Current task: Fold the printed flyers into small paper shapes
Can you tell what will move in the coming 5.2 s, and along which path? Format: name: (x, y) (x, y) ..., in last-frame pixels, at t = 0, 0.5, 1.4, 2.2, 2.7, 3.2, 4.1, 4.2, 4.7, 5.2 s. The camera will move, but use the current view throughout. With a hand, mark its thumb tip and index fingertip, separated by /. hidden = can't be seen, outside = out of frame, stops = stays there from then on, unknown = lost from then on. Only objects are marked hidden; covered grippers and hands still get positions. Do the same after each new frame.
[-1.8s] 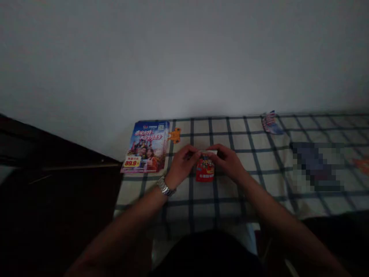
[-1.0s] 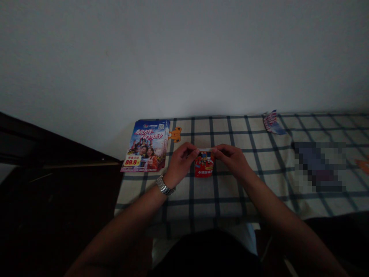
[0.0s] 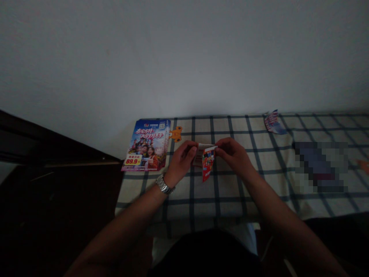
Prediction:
left hand: (198, 149)/(198, 149) (198, 150)/(198, 148) (200, 151)/(200, 149) (203, 159)/(209, 153) (199, 157)/(209, 152) (202, 155)/(207, 147) (202, 154)/(202, 146) (202, 153)/(200, 145) (204, 156)/(202, 148) (202, 152)/(199, 153)
right hand: (216, 150)/(218, 146) (216, 152)/(215, 152) (218, 149)/(221, 149) (219, 147)/(220, 148) (219, 146)/(217, 144) (219, 146)/(216, 144) (212, 153)/(211, 149) (211, 155)/(210, 151) (212, 153)/(211, 153) (210, 155)/(209, 156)

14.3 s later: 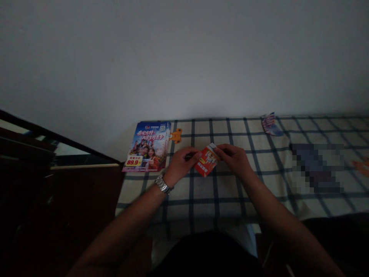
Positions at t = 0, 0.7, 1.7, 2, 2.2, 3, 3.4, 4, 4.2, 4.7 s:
red and white printed flyer: (207, 160) (207, 160) (208, 156) (211, 152) (211, 153) (208, 155) (207, 157) (207, 158) stops
left hand: (202, 155)/(201, 156) (201, 154)/(200, 157) (199, 152)/(199, 155) (198, 151)/(198, 154) (198, 151)/(197, 154) (198, 153)/(197, 156) (198, 153)/(198, 155) (198, 153)/(199, 155) (198, 155)/(199, 155) (204, 162)/(208, 155)
right hand: (215, 150)/(213, 152) (215, 150)/(213, 151) (218, 147)/(216, 147) (223, 144)/(221, 144) (222, 145)/(221, 146) (218, 146)/(216, 148) (216, 149)/(214, 150) (217, 148)/(215, 145) (217, 149)/(215, 146) (217, 151)/(216, 151)

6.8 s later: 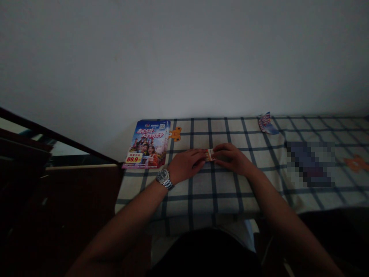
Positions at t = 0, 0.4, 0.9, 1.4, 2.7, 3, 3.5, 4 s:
red and white printed flyer: (209, 155) (209, 156) (208, 157) (203, 156) (200, 151) (201, 149) (201, 146) (200, 146)
left hand: (204, 163)/(208, 157) (204, 164)/(208, 157) (203, 162)/(207, 154) (197, 152)/(202, 148) (205, 166)/(207, 154) (203, 163)/(206, 152) (200, 162)/(204, 148) (199, 160)/(201, 150)
right hand: (216, 162)/(212, 158) (218, 164)/(213, 158) (219, 155)/(216, 156) (217, 159)/(223, 156) (213, 161)/(209, 149) (213, 160)/(210, 152) stops

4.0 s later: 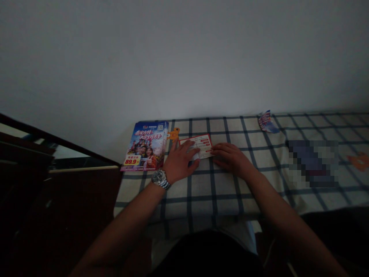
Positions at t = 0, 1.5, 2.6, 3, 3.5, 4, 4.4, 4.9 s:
left hand: (198, 160)/(200, 151) (202, 168)/(205, 161) (205, 171)/(208, 162) (205, 172)/(211, 160) (205, 172)/(211, 159) (204, 171)/(209, 159) stops
right hand: (215, 161)/(210, 155) (220, 156)/(217, 154) (209, 148)/(210, 147) (209, 147)/(209, 148) (214, 160)/(206, 153) stops

